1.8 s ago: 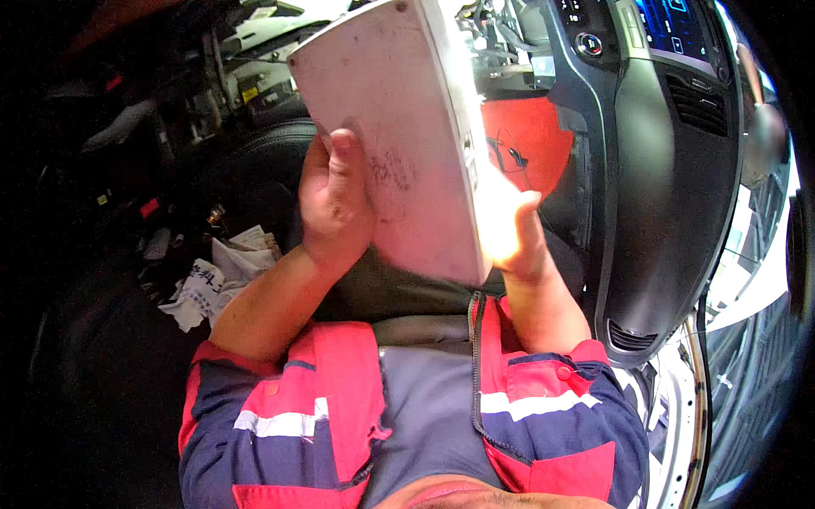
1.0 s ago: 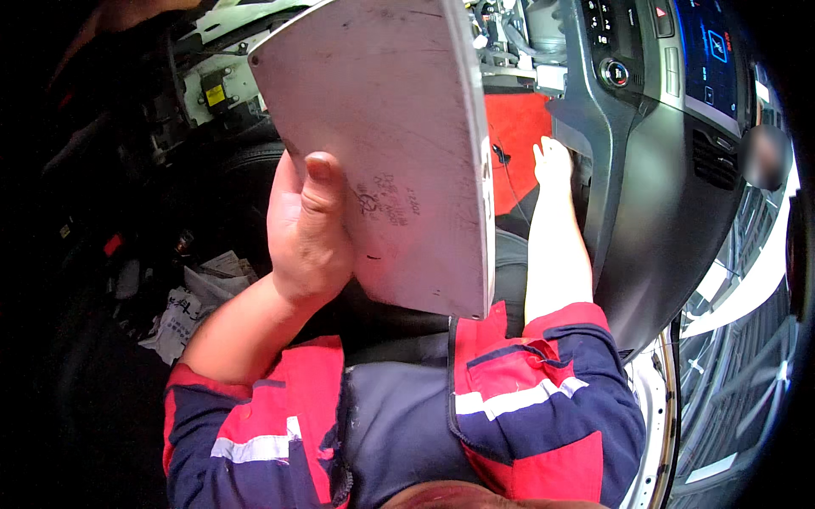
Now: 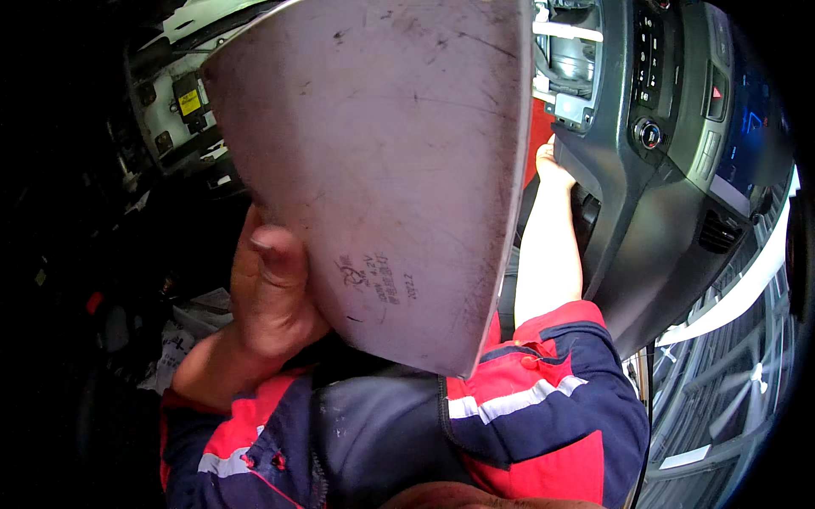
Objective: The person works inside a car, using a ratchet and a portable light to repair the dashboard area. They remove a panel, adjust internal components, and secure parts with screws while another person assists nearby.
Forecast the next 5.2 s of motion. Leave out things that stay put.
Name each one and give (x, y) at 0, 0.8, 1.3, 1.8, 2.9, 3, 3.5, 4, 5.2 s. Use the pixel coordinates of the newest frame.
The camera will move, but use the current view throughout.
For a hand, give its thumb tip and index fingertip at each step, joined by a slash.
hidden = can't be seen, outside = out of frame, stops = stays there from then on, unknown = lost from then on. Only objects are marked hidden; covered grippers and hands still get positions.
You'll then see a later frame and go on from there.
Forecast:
white rectangular work light: (382, 178) (372, 252) (371, 323) (378, 350) (390, 368) stops
ratchet wrench with long extension: hidden (422, 152) (475, 165) (506, 191) (518, 187) (510, 179) (508, 181) (502, 180) (507, 191)
left hand: (240, 223)/(328, 161) (221, 319)/(293, 224) (312, 329)/(307, 261) (344, 337)/(353, 287) (477, 251)/(458, 215) (477, 242)/(452, 210) (478, 240)/(462, 223) (483, 250)/(471, 233) (489, 255)/(472, 239)
right hand: (582, 148)/(574, 136) (423, 183)/(422, 178) (483, 202)/(478, 207) (503, 207)/(490, 206) (505, 180)/(493, 182) (499, 175)/(488, 179) (500, 186)/(490, 188) (513, 142)/(497, 148) (520, 150)/(507, 153)

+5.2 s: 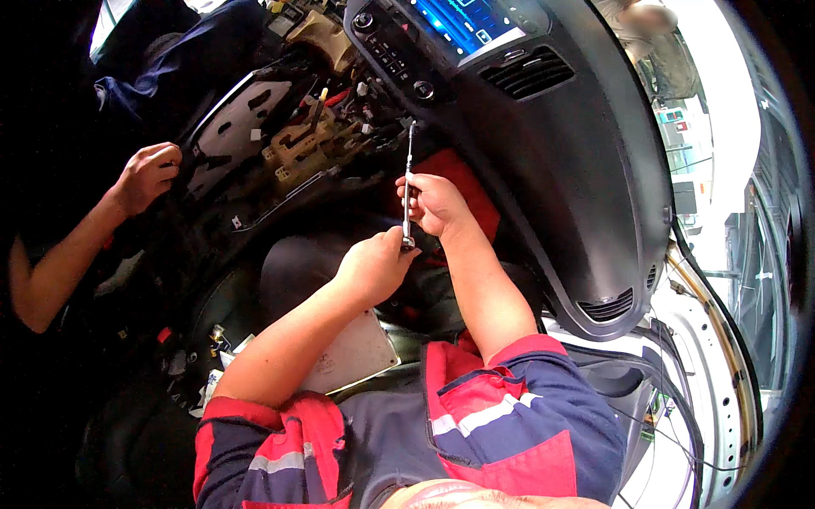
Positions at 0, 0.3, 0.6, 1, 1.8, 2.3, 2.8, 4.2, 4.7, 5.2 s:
ratchet wrench with long extension: (407, 204) (406, 202) (398, 191) (353, 163) (354, 161) (359, 140) (338, 133) (343, 137) (355, 153) (388, 220)
right hand: (408, 174)/(399, 182) (409, 172)/(401, 180) (403, 158)/(393, 167) (368, 158)/(349, 165) (370, 143)/(362, 145) (377, 144)/(363, 148) (529, 217)/(522, 214) (586, 207)/(588, 205) (370, 140)/(358, 149) (373, 142)/(367, 150)

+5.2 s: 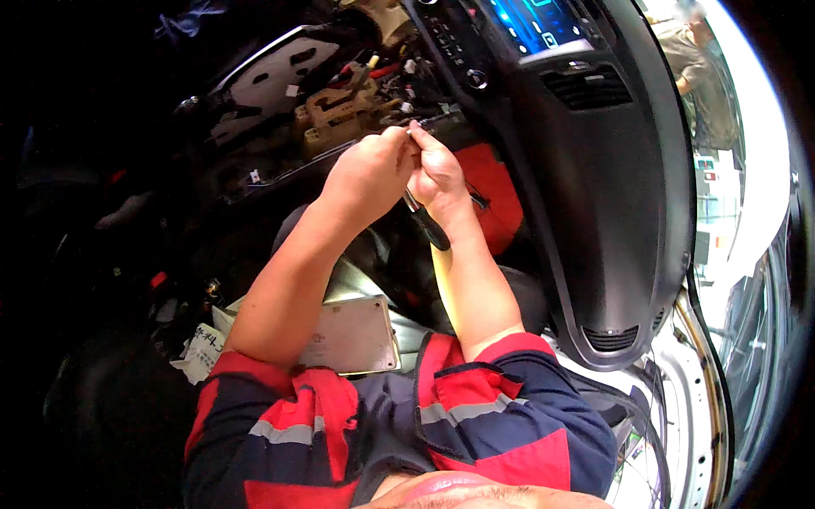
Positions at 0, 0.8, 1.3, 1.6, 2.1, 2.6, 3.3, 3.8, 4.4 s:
ratchet wrench with long extension: (415, 204) (401, 136) (407, 120) (404, 139) (396, 134) (404, 170) (405, 136) (410, 144) (396, 130)
left hand: (408, 155)/(405, 138) (374, 180)/(401, 150) (393, 125)/(386, 128) (389, 146)/(392, 136) (385, 131)/(386, 131) (388, 137)/(394, 127) (384, 132)/(394, 122) (383, 133)/(395, 121) (376, 119)/(382, 114)
right hand: (414, 122)/(408, 128) (421, 122)/(410, 128) (425, 118)/(410, 118) (420, 119)/(405, 119) (428, 115)/(413, 115) (422, 118)/(410, 120) (430, 114)/(418, 118) (428, 120)/(419, 121) (429, 112)/(417, 115)

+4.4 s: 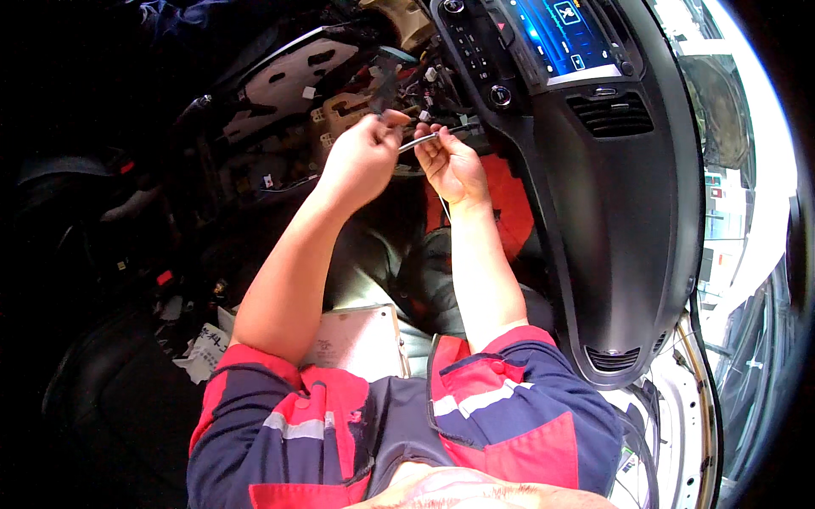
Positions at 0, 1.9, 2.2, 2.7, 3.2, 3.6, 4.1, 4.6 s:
ratchet wrench with long extension: (414, 143) (428, 138) (430, 146) (407, 154) (415, 154) (392, 151) (312, 93) (365, 49)
small screw: hidden hidden hidden hidden hidden hidden (439, 149) (412, 130)
left hand: (395, 132)/(402, 126) (411, 147)/(417, 137) (404, 156)/(421, 140) (389, 114)/(398, 125) (397, 132)/(400, 133) (364, 131)/(379, 131) (279, 71)/(299, 62) (338, 32)/(356, 26)
right hand: (448, 125)/(435, 127) (481, 118)/(472, 113) (480, 118)/(471, 112) (476, 120)/(468, 107) (483, 117)/(473, 114) (467, 126)/(460, 124) (448, 149)/(440, 148) (416, 132)/(411, 135)

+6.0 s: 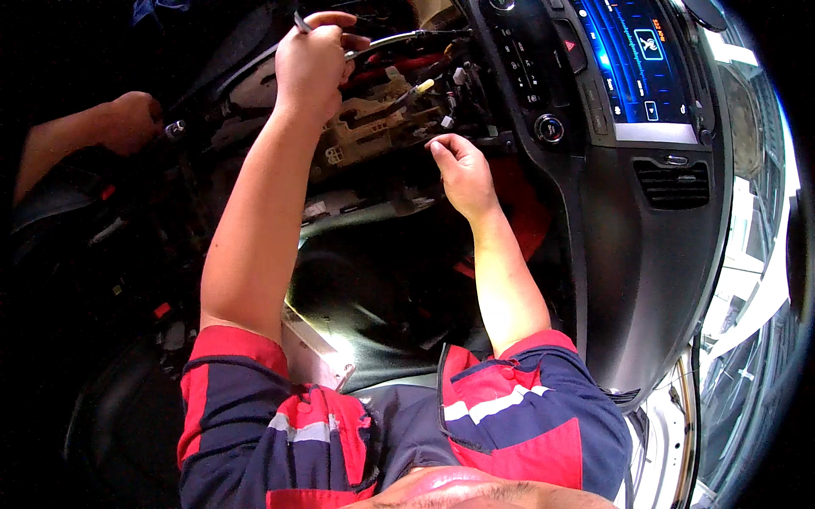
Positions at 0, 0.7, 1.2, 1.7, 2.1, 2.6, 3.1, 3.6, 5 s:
ratchet wrench with long extension: (376, 45) (390, 34) (390, 16) (384, 41) (368, 47) (379, 43) (348, 62) (169, 283) (184, 273)
left hand: (337, 37)/(355, 18) outside/(375, 24) (373, 25)/(358, 29) (367, 46)/(378, 33) (360, 38)/(363, 34) (363, 51)/(366, 42) (313, 83)/(327, 71) (134, 343)/(137, 335) (151, 309)/(159, 303)
right hand: (434, 145)/(428, 149) (429, 139)/(424, 142) (459, 48)/(444, 59) (458, 25)/(448, 33) (461, 24)/(447, 33) (460, 21)/(448, 31) (449, 31)/(436, 38) (440, 34)/(445, 34) (479, 32)/(488, 25)

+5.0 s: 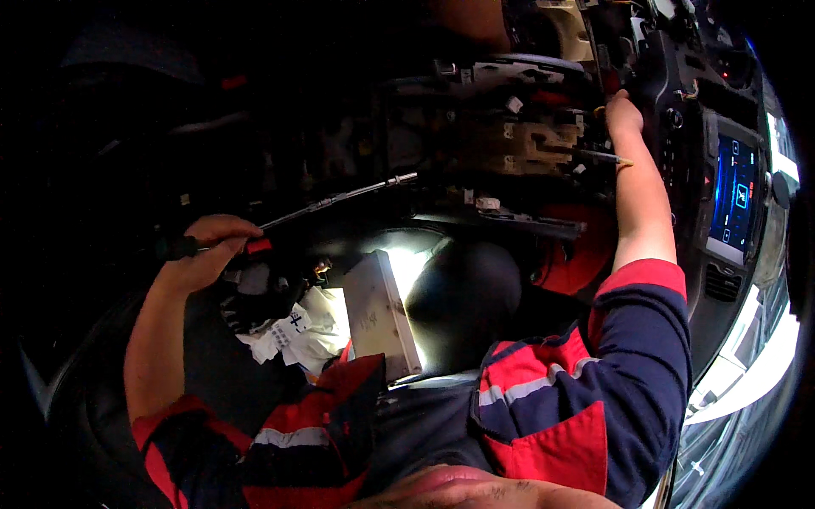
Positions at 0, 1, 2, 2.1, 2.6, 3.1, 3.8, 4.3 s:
ratchet wrench with long extension: (303, 211) (300, 216) (312, 214) (310, 216) (309, 214) (310, 216) (363, 144) (430, 231)
left hand: (242, 240)/(254, 235) (244, 242)/(255, 237) (244, 242)/(253, 236) (244, 244)/(253, 237) (239, 245)/(249, 238) (250, 246)/(257, 236) (274, 230)/(285, 214) (359, 269)/(370, 254)
right hand: (615, 100)/(622, 96) (620, 99)/(627, 97) (616, 102)/(624, 100) (616, 101)/(622, 100) (609, 105)/(608, 107) (597, 233)/(588, 234) (519, 452)/(519, 447) (491, 436)/(491, 436)

